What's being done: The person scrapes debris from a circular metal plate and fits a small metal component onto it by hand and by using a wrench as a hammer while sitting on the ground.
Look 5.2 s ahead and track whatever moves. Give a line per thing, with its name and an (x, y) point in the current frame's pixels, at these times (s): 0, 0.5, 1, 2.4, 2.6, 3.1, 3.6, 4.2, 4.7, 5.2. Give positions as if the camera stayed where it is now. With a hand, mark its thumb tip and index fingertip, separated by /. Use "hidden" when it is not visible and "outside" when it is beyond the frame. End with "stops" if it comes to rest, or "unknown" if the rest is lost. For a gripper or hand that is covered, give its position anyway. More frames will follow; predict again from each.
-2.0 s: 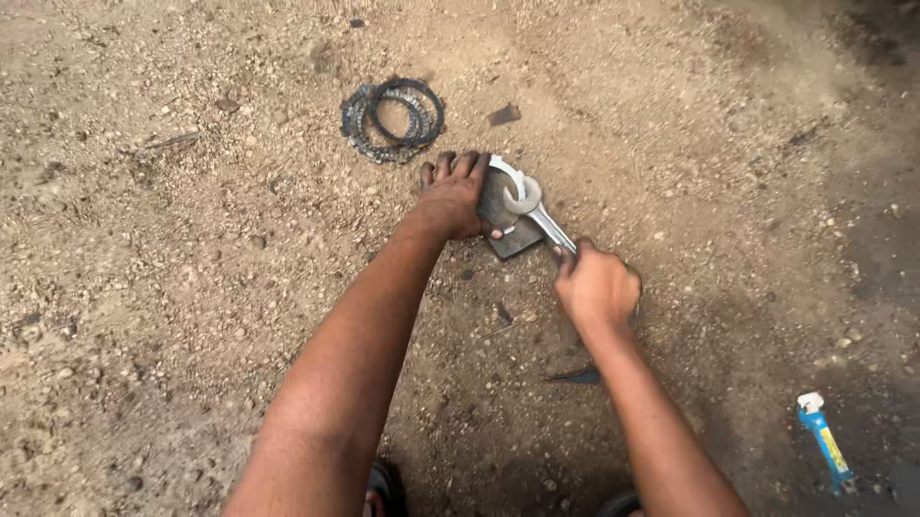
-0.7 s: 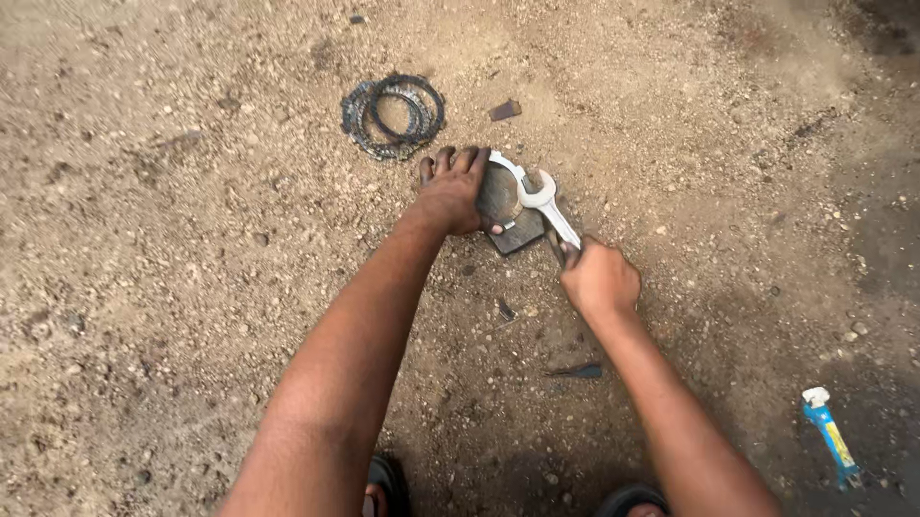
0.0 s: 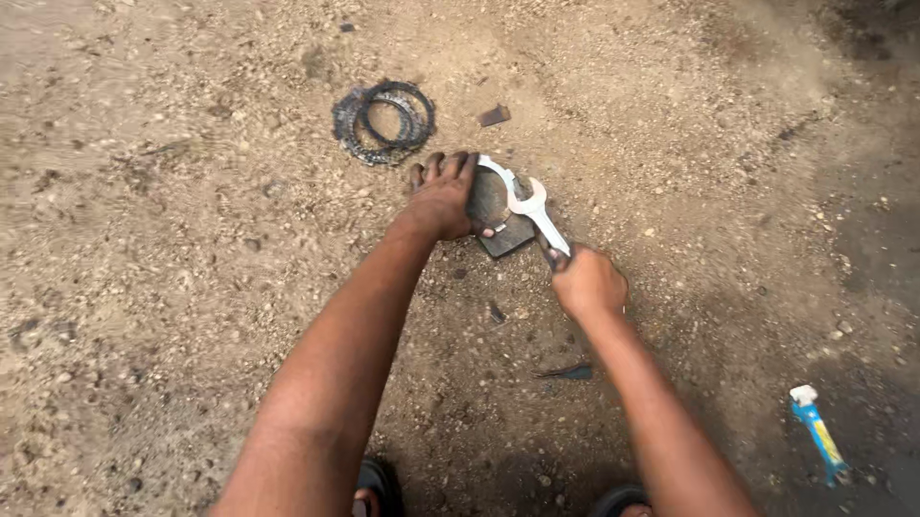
silver double open-ended wrench: (558, 243) (563, 242) (560, 246) (586, 197) (592, 214) (583, 223) (587, 211) (565, 237) (573, 221) (579, 221)
right hand: (565, 253)/(572, 258) (569, 256)/(580, 253) (570, 254)/(575, 258) (588, 235)/(589, 228) (593, 227)/(594, 231) (584, 238)/(582, 233) (589, 240)/(590, 228) (585, 244)/(588, 233) (585, 229)/(592, 228) (585, 241)/(588, 237)

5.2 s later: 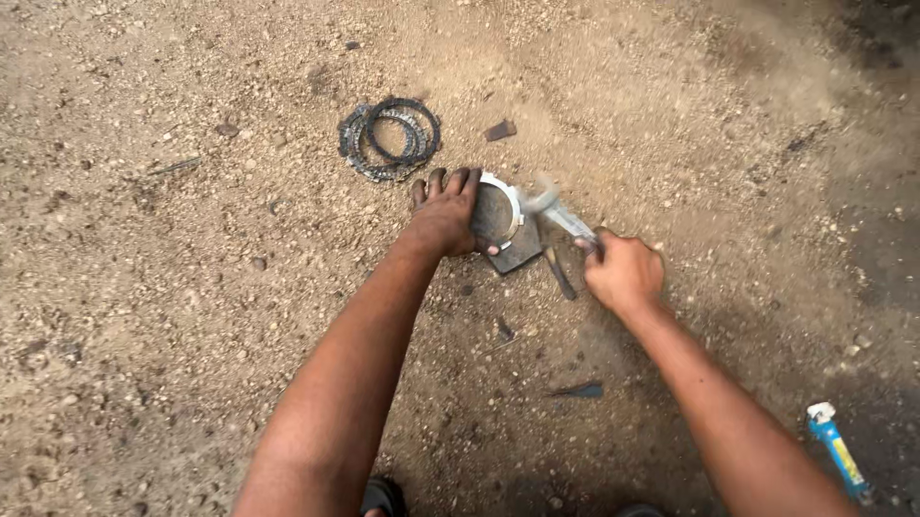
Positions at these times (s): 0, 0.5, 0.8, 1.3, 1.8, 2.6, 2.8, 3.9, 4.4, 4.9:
silver double open-ended wrench: (585, 234) (594, 230) (571, 252) (574, 246) (580, 242) (615, 250) (593, 272) stops
thin dark scraper blade: (559, 273) (559, 273) (559, 273) (559, 273) (559, 273) (559, 273) (559, 273) (518, 238) (507, 248) (512, 231)
left hand: (496, 258)/(476, 162) (488, 258)/(474, 163) (493, 264)/(474, 168) (493, 267)/(477, 170) (491, 265)/(474, 170) (493, 266)/(469, 172) (500, 255)/(463, 175) (509, 258)/(466, 178) (506, 267)/(463, 182) (514, 262)/(454, 189)
right hand: (592, 254)/(595, 250) (592, 262)/(599, 261) (587, 266)/(592, 255) (583, 250)/(593, 255) (576, 270)/(578, 269) (620, 262)/(627, 261) (577, 311)/(585, 299) (540, 273)/(520, 231) (532, 279)/(516, 245) (522, 248)/(517, 233)

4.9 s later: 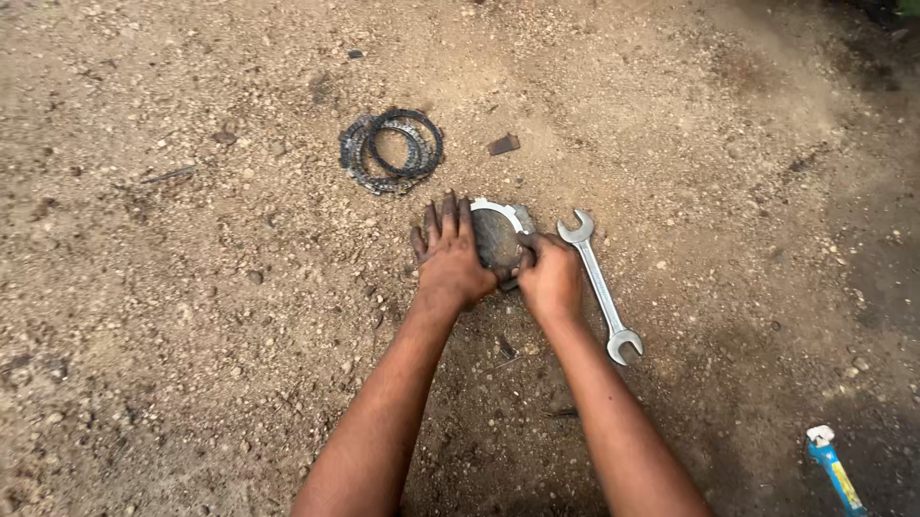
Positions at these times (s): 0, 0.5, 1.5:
left hand: (519, 271)/(459, 194) (506, 283)/(499, 191) (515, 282)/(499, 193)

